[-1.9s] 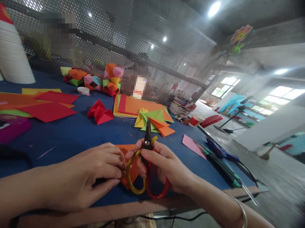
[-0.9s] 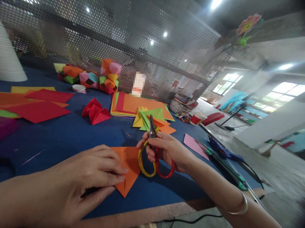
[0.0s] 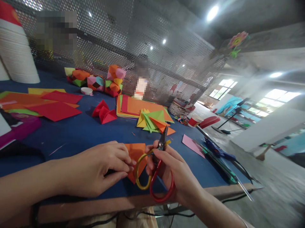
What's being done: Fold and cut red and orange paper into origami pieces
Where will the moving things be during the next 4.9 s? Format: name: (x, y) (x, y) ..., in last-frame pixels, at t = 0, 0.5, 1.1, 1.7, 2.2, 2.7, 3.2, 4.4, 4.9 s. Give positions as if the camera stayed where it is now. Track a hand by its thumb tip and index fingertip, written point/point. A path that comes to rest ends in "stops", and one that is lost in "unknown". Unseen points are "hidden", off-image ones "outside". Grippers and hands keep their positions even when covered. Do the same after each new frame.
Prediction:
scissors with red and yellow handles: (157, 163) (152, 165) (145, 163) (134, 157) (150, 163) (162, 170) (184, 145) (189, 150) (189, 150)
orange origami paper: (133, 160) (130, 160) (129, 159) (129, 160) (129, 160) (132, 159) (132, 160) (128, 141) (132, 152)
left hand: (128, 171)/(131, 182) (122, 159)/(123, 164) (115, 159)/(113, 159) (111, 157)/(112, 158) (114, 157)/(111, 158) (114, 157)/(111, 158) (113, 156)/(111, 158) (121, 149)/(124, 150) (114, 150)/(114, 161)
right hand: (153, 147)/(155, 147) (148, 149)/(153, 150) (139, 148)/(144, 146) (133, 143)/(138, 141) (146, 150)/(150, 149) (157, 154)/(157, 154) (181, 144)/(178, 144) (138, 146)/(127, 140) (133, 164)/(131, 150)

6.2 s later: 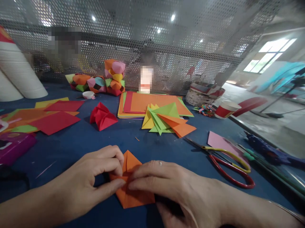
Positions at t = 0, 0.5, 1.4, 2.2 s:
left hand: (120, 175)/(113, 190) (122, 167)/(116, 178) (121, 171)/(115, 184) (123, 172)/(120, 183)
right hand: (159, 209)/(126, 197) (149, 227)/(130, 188) (143, 207)/(131, 202) (127, 182)/(137, 182)

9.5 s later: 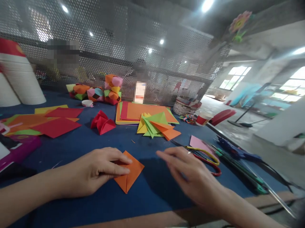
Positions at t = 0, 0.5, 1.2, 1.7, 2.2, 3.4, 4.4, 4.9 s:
scissors with red and yellow handles: (198, 156) (199, 157) (139, 170) (149, 158) (155, 152) (158, 154) (128, 163) (129, 162)
left hand: (116, 169)/(132, 176) (117, 169)/(132, 177) (118, 171)/(129, 183) (120, 172)/(127, 179) (120, 172)/(130, 176) (118, 166)/(132, 171) (108, 162)/(131, 148) (108, 168)/(130, 154)
right hand: (171, 163)/(155, 154) (196, 159)/(188, 148) (126, 153)/(136, 154) (137, 147)/(142, 148) (142, 143)/(150, 142) (145, 145)/(153, 145) (124, 156)/(132, 148) (122, 158)/(132, 150)

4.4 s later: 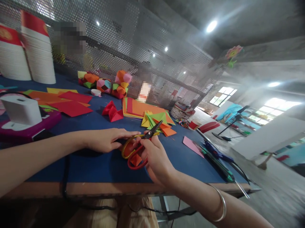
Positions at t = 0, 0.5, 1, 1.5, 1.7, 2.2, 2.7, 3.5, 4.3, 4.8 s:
scissors with red and yellow handles: (141, 144) (142, 143) (146, 146) (154, 152) (156, 154) (175, 148) (185, 147) (190, 148) stops
orange origami paper: (135, 154) (135, 154) (132, 152) (134, 153) (134, 153) (134, 153) (135, 153) (135, 133) (143, 128) (142, 127)
left hand: (119, 144)/(139, 136) (120, 148)/(138, 140) (122, 148)/(137, 142) (123, 148)/(141, 138) (123, 148)/(141, 139) (123, 148)/(140, 140) (134, 145)/(140, 130) (140, 129)/(131, 128) (146, 129)/(138, 126) (140, 125)/(136, 124)

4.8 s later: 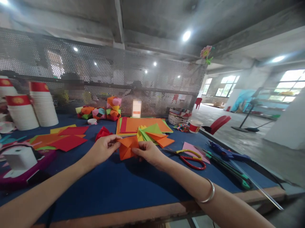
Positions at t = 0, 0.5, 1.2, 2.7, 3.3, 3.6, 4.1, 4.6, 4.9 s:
left hand: (125, 146)/(124, 144) (126, 138)/(121, 149) (132, 145)/(123, 143) (125, 147)/(124, 138) (126, 147)/(127, 141) (127, 148)/(128, 142) (125, 146)/(125, 138) (125, 145)/(125, 139) (125, 144)/(125, 143)

